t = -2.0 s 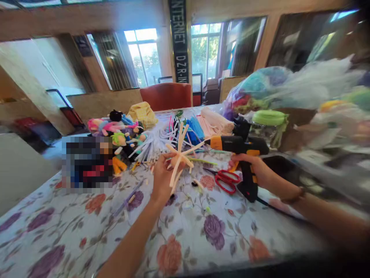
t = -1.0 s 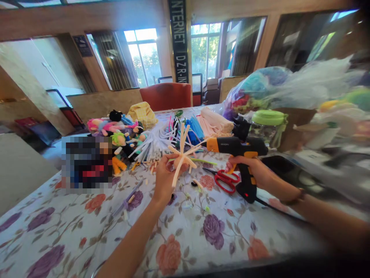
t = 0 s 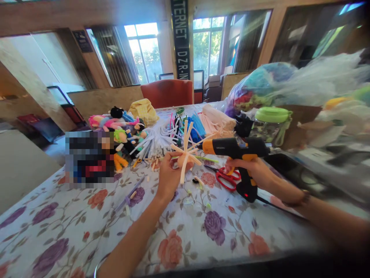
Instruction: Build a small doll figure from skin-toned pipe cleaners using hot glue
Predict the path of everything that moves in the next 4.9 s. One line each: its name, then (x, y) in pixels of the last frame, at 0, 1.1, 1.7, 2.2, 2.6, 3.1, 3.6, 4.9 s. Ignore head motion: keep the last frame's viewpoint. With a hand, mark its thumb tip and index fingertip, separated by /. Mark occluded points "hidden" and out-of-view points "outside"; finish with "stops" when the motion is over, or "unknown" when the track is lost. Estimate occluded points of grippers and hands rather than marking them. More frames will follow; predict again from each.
peach pipe cleaner doll figure: (187, 154) (189, 156) (183, 154) (182, 153) (180, 152) (177, 151) (174, 151) (178, 155)
black and orange hot glue gun: (239, 154) (235, 160) (240, 154) (244, 150) (246, 149) (255, 143) (253, 149) (241, 153)
left hand: (195, 164)/(182, 156) (193, 166)/(185, 157) (189, 162)/(179, 156) (188, 158)/(181, 155) (185, 156)/(179, 154) (181, 155)/(177, 153) (178, 154)/(173, 153) (185, 162)/(171, 153)
right hand: (227, 162)/(231, 170) (224, 170)/(228, 174) (228, 159)/(229, 162) (230, 156)/(231, 161) (231, 154)/(231, 158) (239, 148)/(240, 150) (240, 154)/(243, 156) (241, 161)/(263, 167)

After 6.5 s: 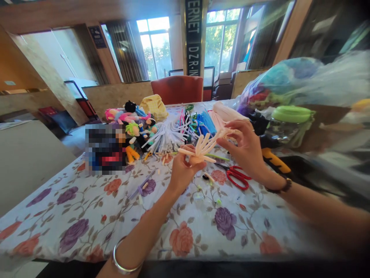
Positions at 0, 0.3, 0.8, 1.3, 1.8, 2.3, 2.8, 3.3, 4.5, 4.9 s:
left hand: (208, 164)/(197, 155) (208, 162)/(197, 155) (206, 162)/(203, 149) (205, 161)/(205, 151) (205, 162)/(207, 150) (210, 161)/(209, 152) (214, 164)/(210, 155) (209, 164)/(210, 154) (211, 160)/(208, 154) (210, 159)/(208, 156)
right hand: (217, 140)/(224, 128) (219, 139)/(214, 130) (225, 144)/(220, 140) (228, 147)/(225, 142) (231, 149)/(229, 145) (227, 155)/(229, 152) (231, 155)/(235, 150) (232, 157)/(236, 153) (224, 151)/(224, 147) (223, 151)/(223, 136)

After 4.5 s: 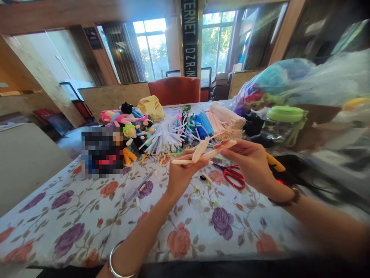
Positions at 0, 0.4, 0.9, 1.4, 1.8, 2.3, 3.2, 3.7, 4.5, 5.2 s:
right hand: (220, 152)/(220, 147) (219, 151)/(219, 137) (219, 153)/(222, 135) (221, 150)/(225, 136) (221, 151)/(227, 136) (224, 148)/(232, 134) (223, 147)/(230, 133) (216, 153)/(221, 139) (212, 161)/(217, 143) (218, 154)/(227, 140)

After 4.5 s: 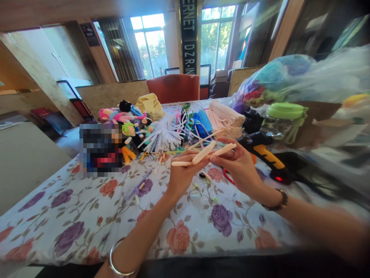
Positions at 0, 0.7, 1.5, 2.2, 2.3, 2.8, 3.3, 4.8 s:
peach pipe cleaner doll figure: (197, 161) (198, 157) (201, 158) (206, 159) stops
left hand: (209, 160)/(210, 155) (206, 158)/(204, 157) (209, 159)/(208, 158) (214, 166)/(209, 160) (213, 164)/(209, 158) (214, 164)/(202, 153) stops
right hand: (211, 159)/(216, 141) (217, 152)/(226, 137) (211, 159)/(218, 143) (215, 150)/(223, 137) (215, 151)/(221, 139) (210, 158)/(214, 143) (211, 157)/(218, 142) (218, 145)/(222, 134)

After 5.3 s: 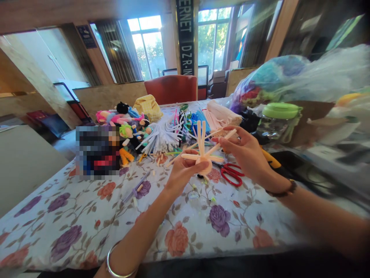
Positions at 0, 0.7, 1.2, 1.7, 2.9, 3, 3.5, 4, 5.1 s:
right hand: (218, 140)/(222, 131) (226, 132)/(228, 126) (230, 128)/(231, 124) (223, 135)/(225, 125) (211, 153)/(214, 140) (212, 151)/(215, 138) (210, 154)/(210, 140) (208, 158)/(209, 145) (213, 145)/(210, 152)

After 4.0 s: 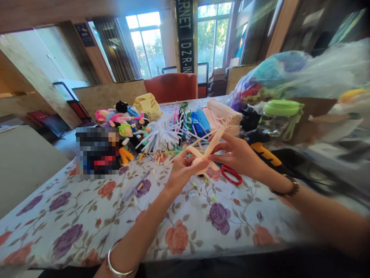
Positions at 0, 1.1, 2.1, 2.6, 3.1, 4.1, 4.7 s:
peach pipe cleaner doll figure: (205, 158) (203, 156) (195, 151) (194, 149) (198, 151) (204, 155) (210, 162)
left hand: (210, 162)/(202, 154) (207, 159)/(199, 155) (200, 155)/(191, 150) (197, 151)/(194, 149) (200, 153)/(196, 149) (209, 159)/(200, 152) (210, 160)/(202, 156)
right hand: (208, 157)/(209, 143) (213, 144)/(210, 151) (211, 156)/(212, 159) (214, 145)/(214, 152) (226, 129)/(225, 140) (210, 153)/(205, 157) (217, 157)/(212, 161)

